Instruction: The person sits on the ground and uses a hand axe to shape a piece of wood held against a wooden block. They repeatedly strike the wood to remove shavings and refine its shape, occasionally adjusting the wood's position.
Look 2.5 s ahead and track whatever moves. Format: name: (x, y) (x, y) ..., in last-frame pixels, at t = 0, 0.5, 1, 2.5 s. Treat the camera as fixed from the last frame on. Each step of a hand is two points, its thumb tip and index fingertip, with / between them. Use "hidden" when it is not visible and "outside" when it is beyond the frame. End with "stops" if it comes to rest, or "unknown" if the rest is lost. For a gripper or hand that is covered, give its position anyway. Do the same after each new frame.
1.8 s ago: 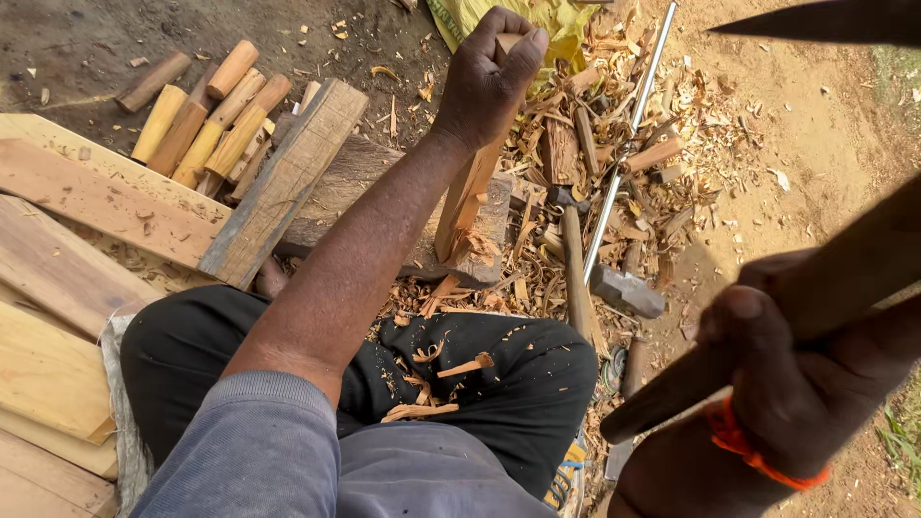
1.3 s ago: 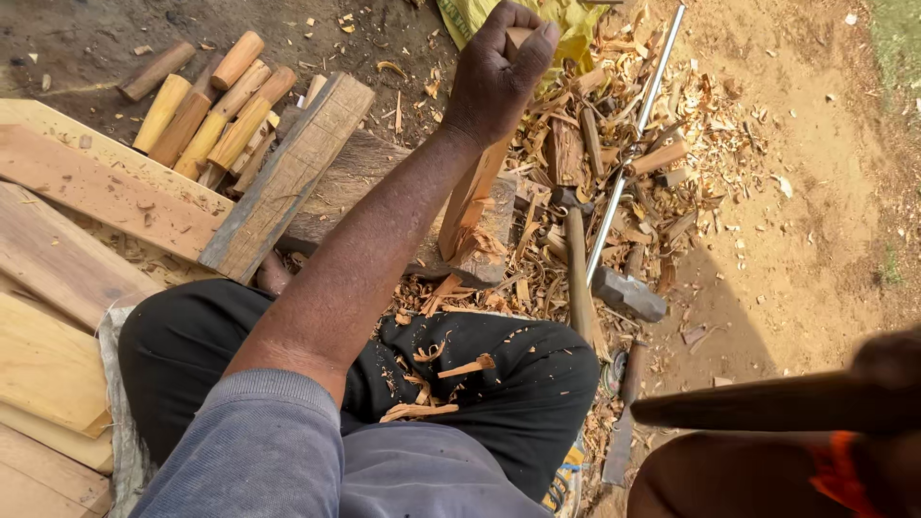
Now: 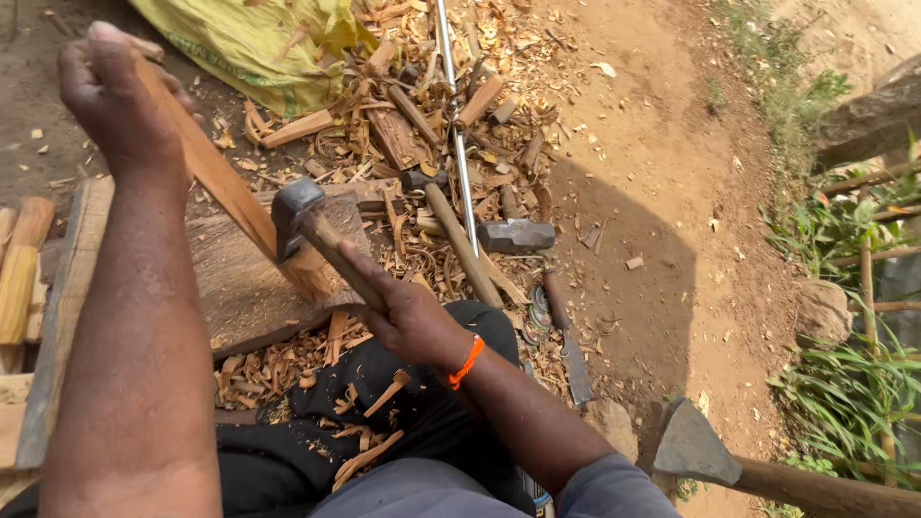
hand adze with wooden handle: (345, 262) (561, 299) (361, 289) (355, 292)
long squared piece of wood: (223, 180) (262, 212) (239, 194) (236, 185)
left hand: (108, 28)/(124, 45) (198, 71)/(225, 103) (129, 40)/(188, 87) (183, 41)/(205, 77)
right hand: (373, 325)/(360, 253) (509, 269)/(567, 162) (373, 321)/(352, 252) (367, 330)/(342, 259)

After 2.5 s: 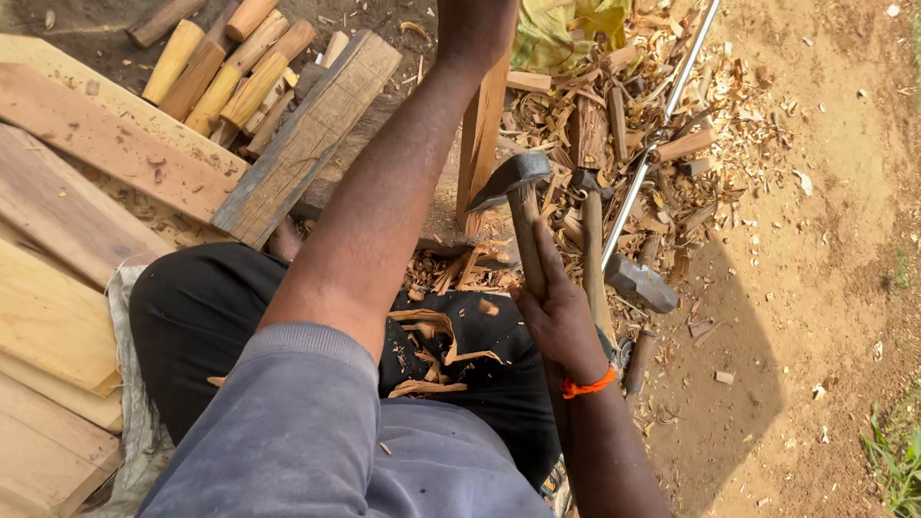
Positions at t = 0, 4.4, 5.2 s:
hand adze with wooden handle: (532, 259) (551, 266) (545, 269)
long squared piece of wood: (485, 115) (478, 116) (482, 215)
left hand: outside/(524, 17) outside/(507, 12) (482, 152)/(489, 134)

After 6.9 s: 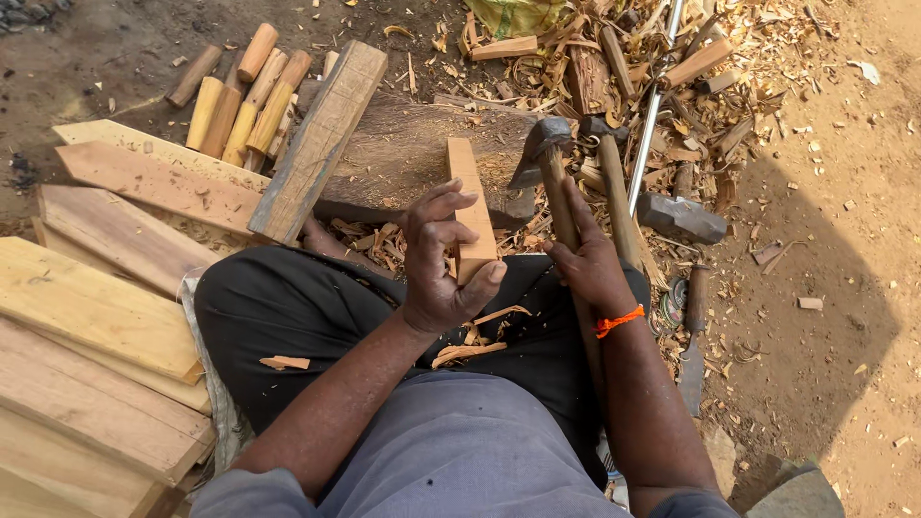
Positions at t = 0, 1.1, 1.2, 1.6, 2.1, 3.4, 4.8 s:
hand adze with wooden handle: (566, 223) (566, 220) (567, 224) (565, 223) (566, 229) (536, 194) (688, 128)
long squared piece of wood: (471, 211) (467, 208) (456, 241) (473, 202) (498, 182) (485, 71) (485, 92)
left hand: (504, 263)/(469, 236) (490, 296)/(452, 211) (433, 286)/(419, 214) (482, 235)/(475, 213) (523, 221)/(534, 146) outside/(488, 9) outside
right hand: (542, 245)/(569, 177) (547, 249)/(572, 180) (547, 251)/(573, 184) (548, 251)/(576, 184) (547, 257)/(574, 191) (524, 229)/(535, 139) (635, 204)/(734, 101)

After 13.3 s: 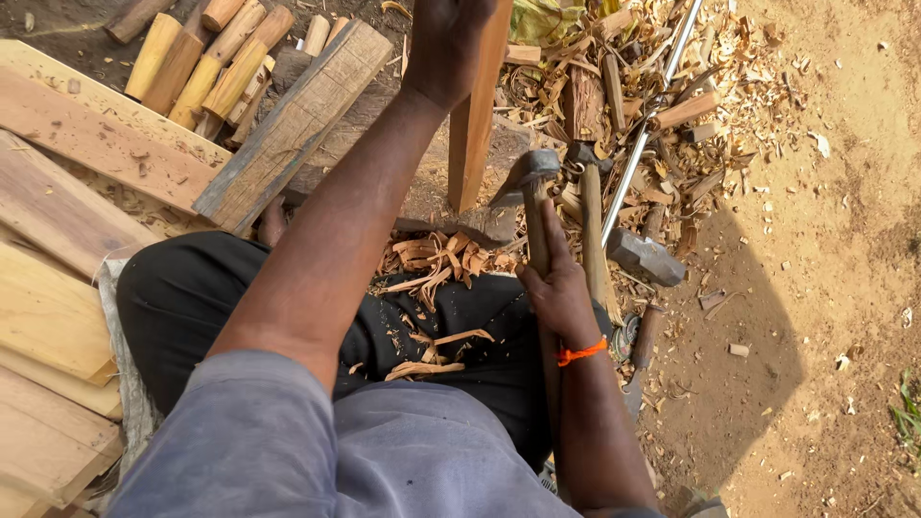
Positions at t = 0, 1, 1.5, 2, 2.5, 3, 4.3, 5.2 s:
hand adze with wooden handle: (538, 252) (536, 296) stops
long squared piece of wood: (476, 101) (292, 271) (314, 291) stops
handful of curled wood shavings: (436, 259) (436, 259) (432, 254) (430, 261) (433, 254) (426, 251) (818, 185) hidden
left hand: (496, 26)/(499, 10) (213, 348)/(163, 333) (444, 317)/(401, 251) (421, 299)/(400, 239) (422, 286)/(403, 244) (419, 289)/(407, 238) (714, 267)/(765, 120) (411, 296)/(378, 241)
right hand: (528, 276)/(557, 206) (451, 288)/(472, 241) (460, 262)/(471, 261) (446, 263)/(467, 274) (440, 273)/(464, 275) (437, 263)/(456, 274) (826, 241)/outside (431, 277)/(439, 269)

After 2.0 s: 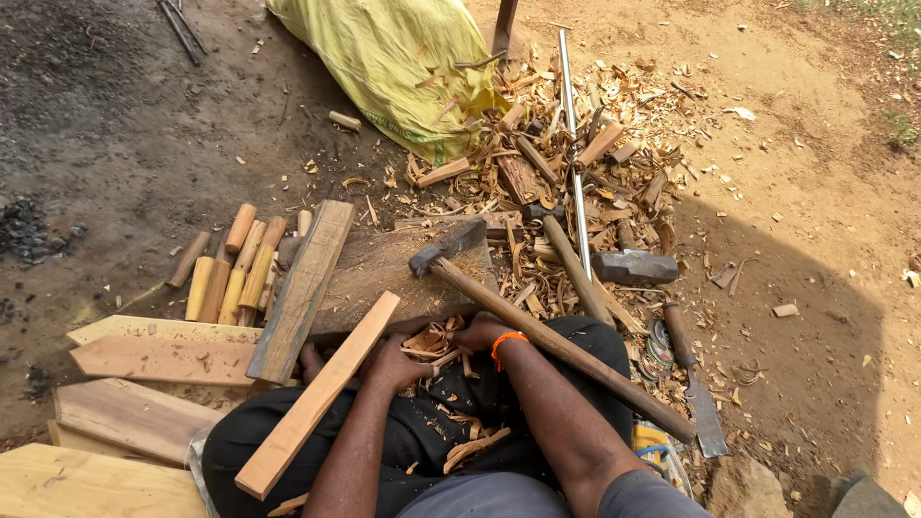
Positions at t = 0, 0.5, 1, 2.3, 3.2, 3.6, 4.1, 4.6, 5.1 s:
handful of curled wood shavings: (435, 342) (438, 337) (431, 337) (599, 132) hidden hidden hidden hidden hidden
left hand: (435, 374)/(403, 335) (436, 365)/(411, 340) (435, 369)/(411, 334) (577, 220)/(525, 118) (426, 376)/(383, 344) (427, 371)/(386, 334) (414, 378)/(391, 337) (415, 379)/(403, 342) (416, 368)/(405, 349)
right hand: (448, 337)/(475, 340) (448, 348)/(474, 343) (442, 342)/(466, 345) (623, 161)/(696, 88) (443, 355)/(450, 347) (431, 369)/(434, 340) (432, 366)/(429, 331) (432, 367)/(415, 338) (426, 363)/(411, 338)

